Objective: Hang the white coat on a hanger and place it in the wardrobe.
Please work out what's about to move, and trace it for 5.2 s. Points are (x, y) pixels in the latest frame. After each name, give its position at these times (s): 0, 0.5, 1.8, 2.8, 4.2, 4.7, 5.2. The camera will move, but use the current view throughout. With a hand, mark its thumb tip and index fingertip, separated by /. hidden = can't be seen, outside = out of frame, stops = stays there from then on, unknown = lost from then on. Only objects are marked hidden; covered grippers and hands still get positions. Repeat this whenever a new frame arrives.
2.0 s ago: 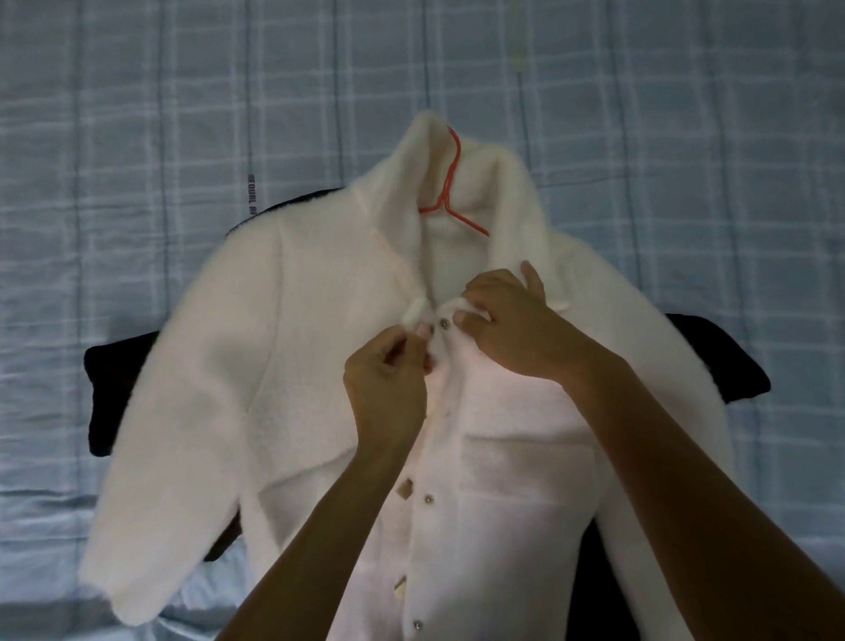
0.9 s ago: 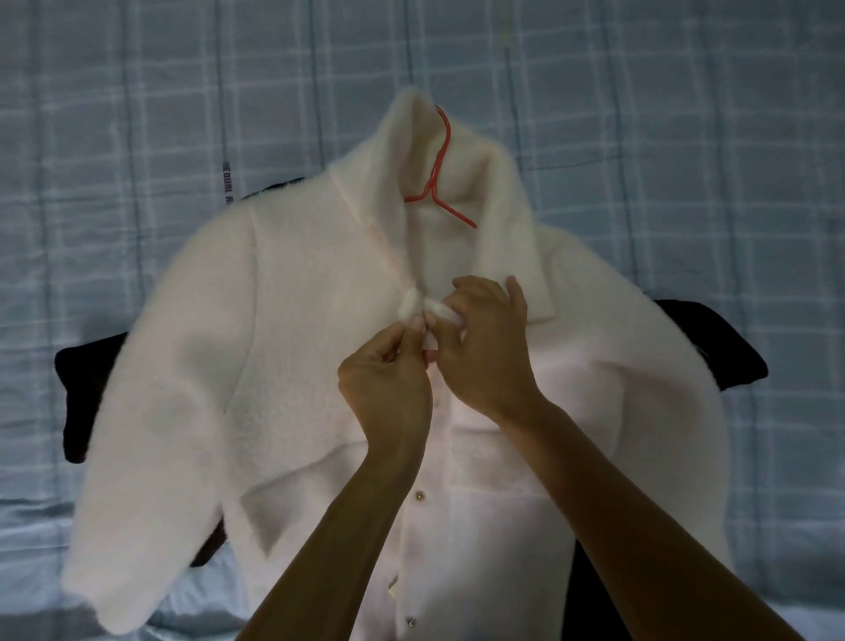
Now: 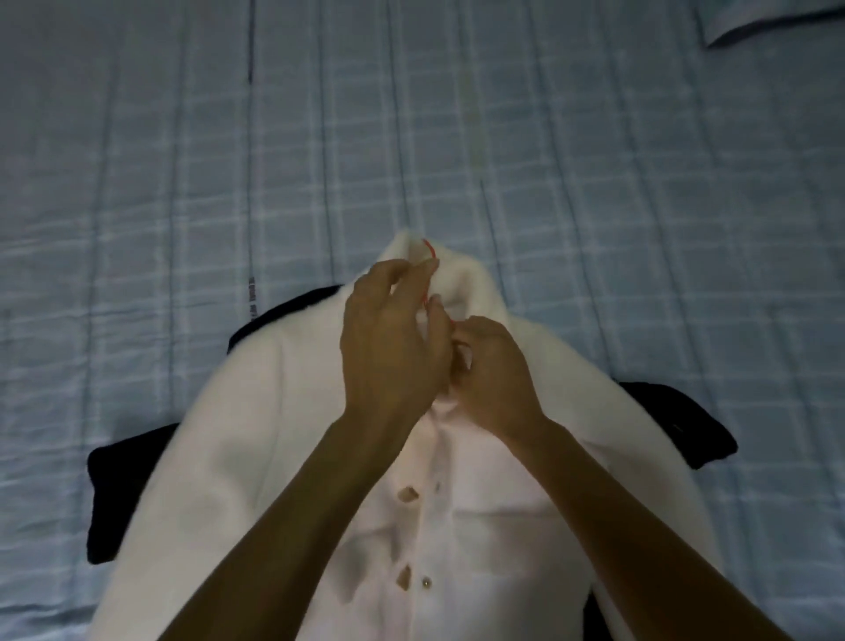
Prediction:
white fleece coat: (422, 509) (429, 463) (392, 601) hidden hidden hidden hidden
red clothes hanger: (428, 293) (424, 306) (166, 124) hidden hidden hidden hidden
left hand: (432, 295)/(432, 260) (378, 248)/(369, 271) unknown
right hand: (447, 343)/(439, 353) (421, 305)/(431, 282) (29, 51)/(76, 65) unknown

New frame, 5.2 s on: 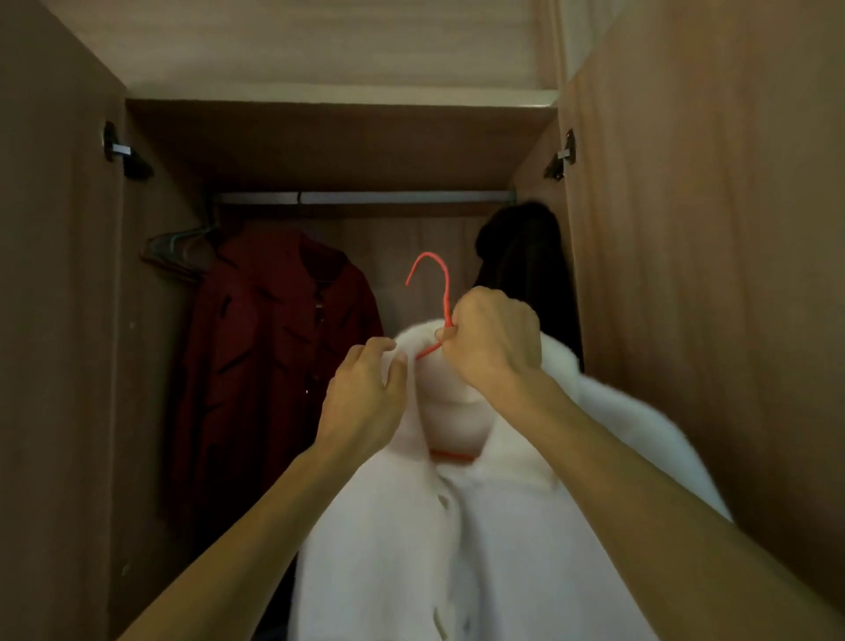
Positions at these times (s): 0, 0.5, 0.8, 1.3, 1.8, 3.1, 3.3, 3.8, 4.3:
white fleece coat: (469, 549) (446, 404) (422, 370) (422, 318) (431, 290) (423, 331) (416, 347) (425, 352) (425, 352)
red clothes hanger: (446, 333) (426, 280) (403, 262) (400, 227) (411, 213) (412, 224) stops
left hand: (401, 355)/(395, 342) (396, 290)/(390, 276) (377, 268)/(374, 257) (384, 237)/(382, 228) (388, 229)/(386, 225) (365, 265)/(369, 263) (361, 282)/(366, 281) (374, 350)/(377, 339) (426, 457)/(425, 436)
right hand: (438, 319)/(459, 324) (425, 270)/(435, 273) (401, 256)/(411, 260) (398, 224)/(405, 214) (413, 201)/(416, 191) (379, 258)/(385, 250) (372, 283)/(379, 276) (400, 342)/(402, 332) (469, 440)/(471, 423)

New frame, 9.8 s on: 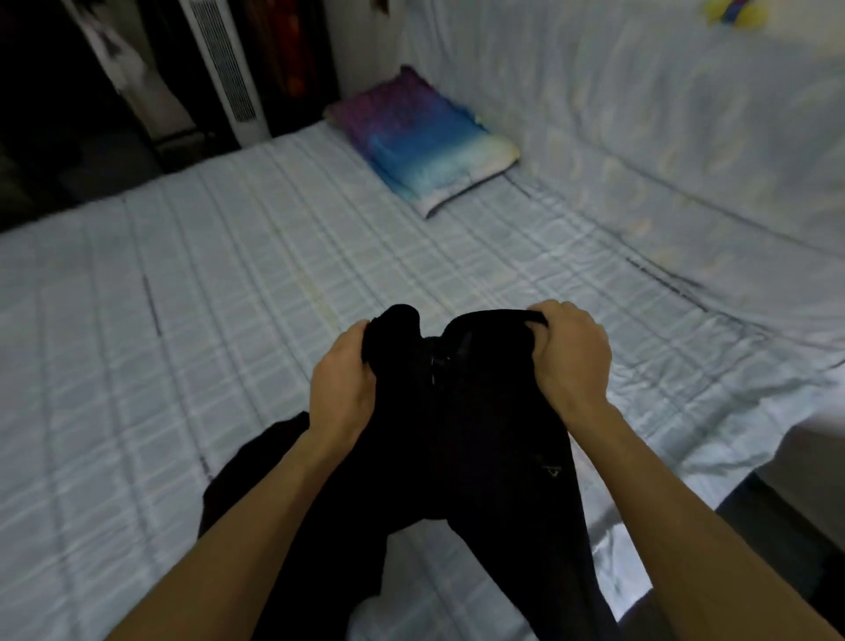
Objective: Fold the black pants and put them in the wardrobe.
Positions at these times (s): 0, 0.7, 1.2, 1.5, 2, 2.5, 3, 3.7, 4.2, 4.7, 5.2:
black pants: (449, 469) hidden hidden hidden hidden hidden hidden hidden outside outside outside

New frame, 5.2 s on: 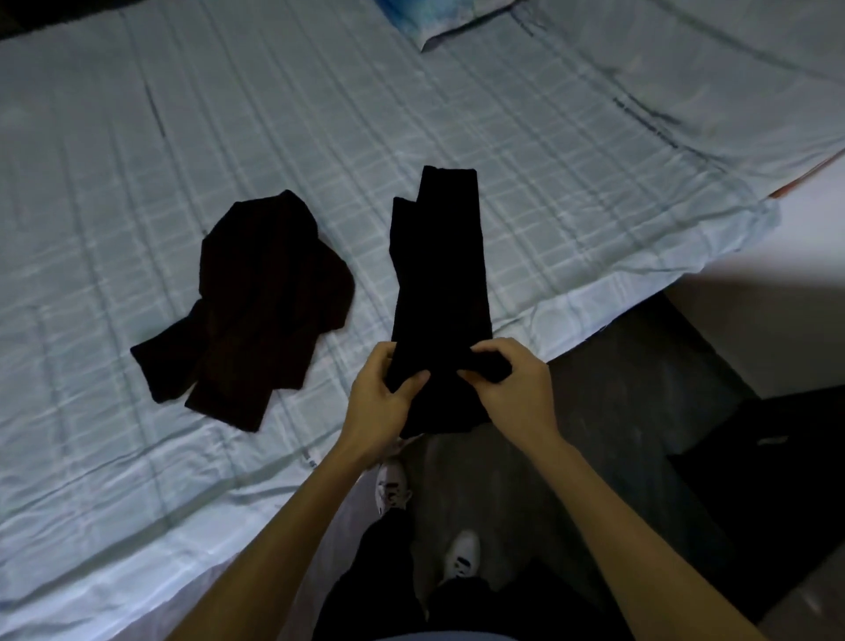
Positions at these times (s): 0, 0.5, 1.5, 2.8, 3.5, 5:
black pants: (441, 317) (435, 291) (437, 294) (430, 269) (431, 270) (438, 266)
left hand: (425, 370)/(419, 357) (427, 350)/(418, 320) (411, 383)/(428, 365) (430, 346)/(426, 291) (401, 347)/(418, 298) (430, 295)/(433, 255)
right hand: (462, 370)/(467, 351) (443, 356)/(467, 322) (450, 405)/(444, 363) (447, 306)/(454, 298) (447, 341)/(443, 307) (436, 306)/(448, 264)

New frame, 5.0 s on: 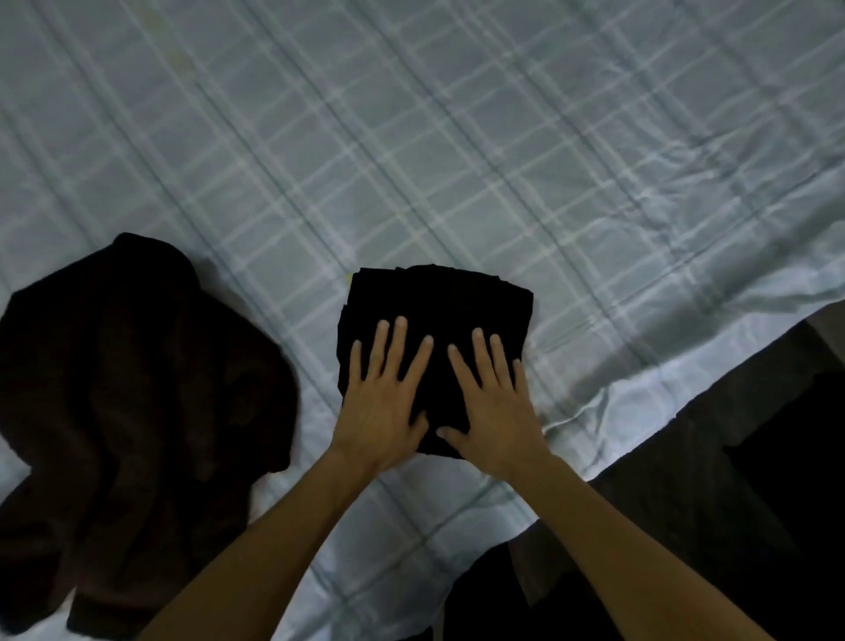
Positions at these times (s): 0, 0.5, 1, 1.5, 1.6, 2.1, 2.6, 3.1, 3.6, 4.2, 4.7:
black pants: (434, 350) (432, 332) (434, 307) (431, 295) (431, 291) (340, 246) hidden hidden hidden hidden hidden
left hand: (427, 410)/(424, 336) (430, 413)/(429, 313) (435, 361)/(428, 288) (430, 359)/(415, 293) (408, 348)/(414, 289) (312, 328)/(314, 248) unknown
right hand: (439, 428)/(454, 345) (432, 423)/(448, 332) (464, 369)/(460, 296) (444, 357)/(441, 289) (459, 342)/(441, 284) (397, 287)/(353, 234) unknown

